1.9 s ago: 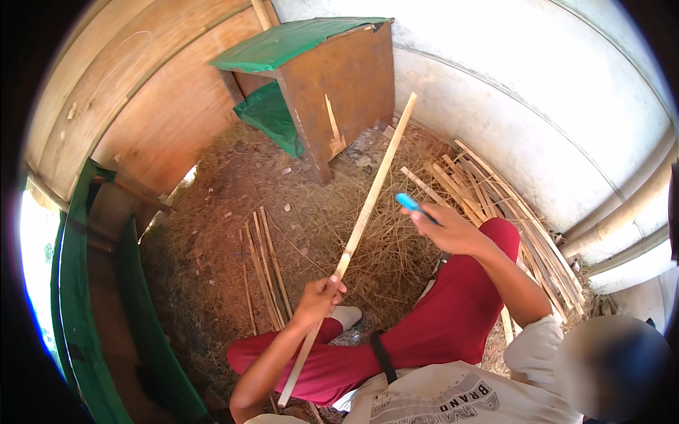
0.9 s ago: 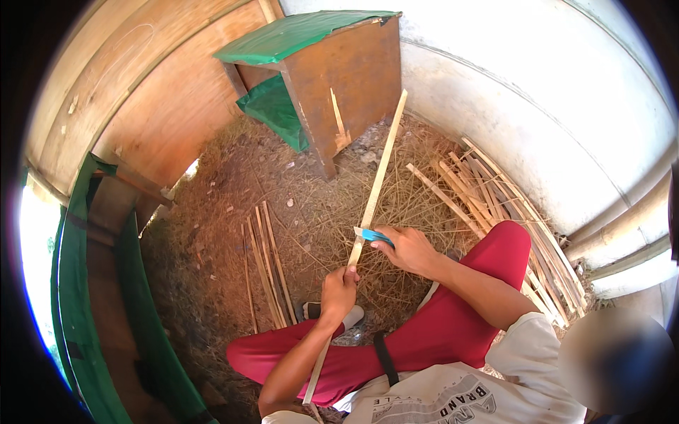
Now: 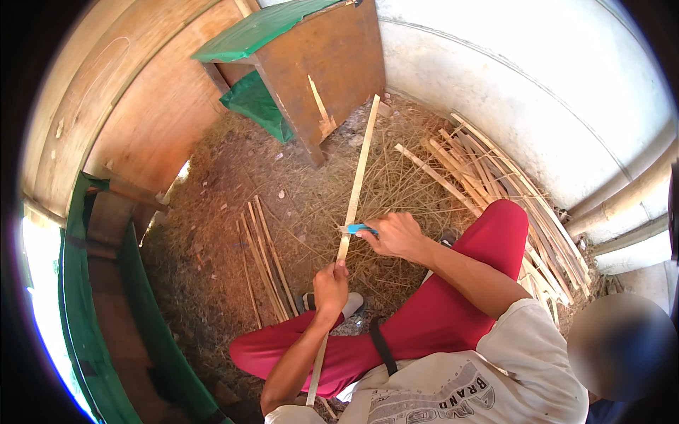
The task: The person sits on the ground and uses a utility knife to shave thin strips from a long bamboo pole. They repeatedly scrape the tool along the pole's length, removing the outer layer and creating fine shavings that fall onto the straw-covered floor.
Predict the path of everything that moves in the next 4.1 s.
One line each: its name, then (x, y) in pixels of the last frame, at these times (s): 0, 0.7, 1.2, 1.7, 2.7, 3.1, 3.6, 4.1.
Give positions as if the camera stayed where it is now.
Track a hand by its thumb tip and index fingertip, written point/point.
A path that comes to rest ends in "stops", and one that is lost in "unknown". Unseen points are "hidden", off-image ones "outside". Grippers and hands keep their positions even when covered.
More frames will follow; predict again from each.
long bamboo strip: (344, 248) (348, 256) (347, 273) (346, 298) (342, 306) (341, 306) (319, 316) (316, 270)
blue utility knife: (361, 229) (371, 215) (378, 202) (385, 200) (395, 187) (393, 182) (407, 166) (370, 197)
left hand: (340, 261)/(344, 276) (343, 275)/(346, 291) (336, 308)/(337, 324) (324, 354)/(328, 370) (311, 369)/(319, 389) (310, 377)/(311, 392) (294, 395)/(298, 406) (309, 321)/(319, 338)
right hand: (360, 234)/(372, 228) (369, 220)/(378, 218) (375, 208)/(391, 211) (384, 203)/(399, 206) (395, 186)/(409, 193) (395, 183)/(410, 190) (407, 166)/(421, 167) (366, 200)/(373, 203)

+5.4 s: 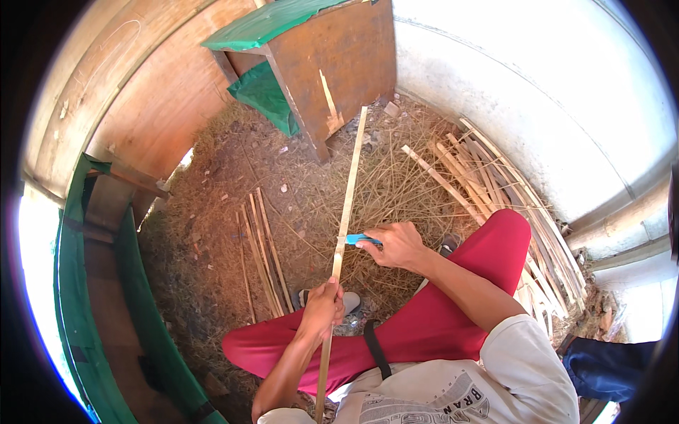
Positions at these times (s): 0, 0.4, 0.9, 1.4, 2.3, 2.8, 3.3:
long bamboo strip: (338, 260) (343, 275) (345, 294) (345, 313) (347, 234) (354, 233) (347, 216)
blue utility knife: (362, 240) (378, 212) (398, 187) (428, 169) (411, 174) (413, 168) (427, 164)
left hand: (333, 277)/(339, 296) (333, 298)/(338, 319) (316, 358)/(319, 378) (300, 400)/(296, 407) (317, 282)/(318, 302) (319, 278)/(327, 305) (316, 259)/(309, 264)
right hand: (361, 245)/(368, 237) (375, 215)/(383, 212) (395, 192)/(403, 193) (422, 174)/(434, 181) (391, 163)/(391, 169) (393, 157)/(395, 163) (407, 149)/(415, 160)

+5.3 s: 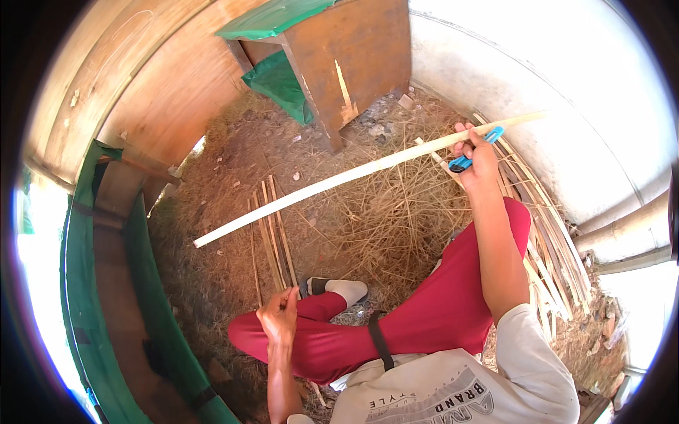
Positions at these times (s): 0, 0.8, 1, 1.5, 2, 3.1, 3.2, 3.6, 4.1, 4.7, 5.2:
long bamboo strip: (373, 166) (374, 180) (376, 179) (387, 178) (385, 192) (366, 198) (361, 196) (345, 213) (348, 216) (344, 263) (342, 297)
blue utility knife: (476, 149) (484, 143) (484, 144) (480, 140) (469, 138) (452, 141) (438, 146) (379, 199) (369, 210) (388, 187) (406, 177)
left hand: (290, 290)/(287, 293) (332, 212)/(316, 195) (329, 213)/(316, 201) (332, 222)/(321, 209) (335, 246)/(334, 241) (330, 261)/(333, 257) (330, 262)/(338, 262) (327, 263)/(337, 265) (326, 268)/(339, 272) (323, 308)/(335, 318) (304, 372)/(317, 381)
right hand: (472, 130)/(466, 126) (482, 123)/(475, 118) (482, 122)/(474, 117) (479, 116)/(472, 116) (460, 116)/(452, 118) (433, 126)/(428, 132) (424, 133)/(416, 147) (378, 202)/(381, 193) (369, 215)/(373, 200) (387, 192)/(392, 188) (406, 178)/(414, 185)

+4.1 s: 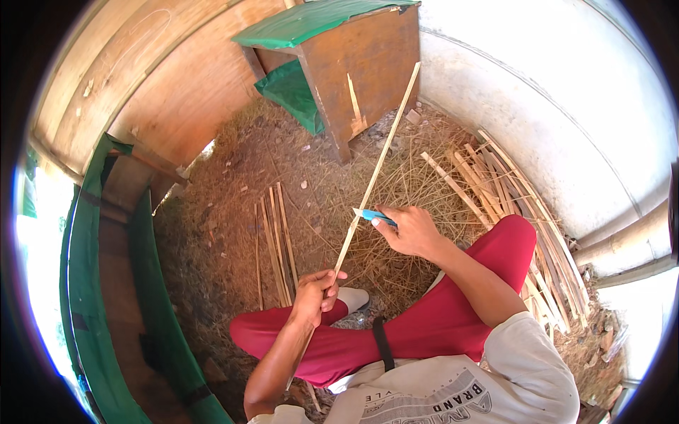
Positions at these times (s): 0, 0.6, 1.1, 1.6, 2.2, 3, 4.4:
long bamboo strip: (354, 223) (349, 267) (345, 300) (332, 288) (355, 254) (339, 254) (345, 265)
blue utility knife: (376, 217) (394, 198) (411, 188) (412, 202) (383, 224) (365, 229) (376, 217)
left hand: (331, 271)/(343, 276) (326, 309)/(337, 320) (304, 371)/(316, 380) (297, 364)/(303, 367) (346, 287)/(345, 288) (330, 290)/(325, 291) (327, 315)/(323, 318)
right hand: (375, 222)/(379, 209) (393, 202)/(397, 199) (411, 190)/(418, 197) (410, 205)/(428, 212) (382, 228)/(393, 232) (366, 234)/(376, 228) (374, 221)/(382, 217)

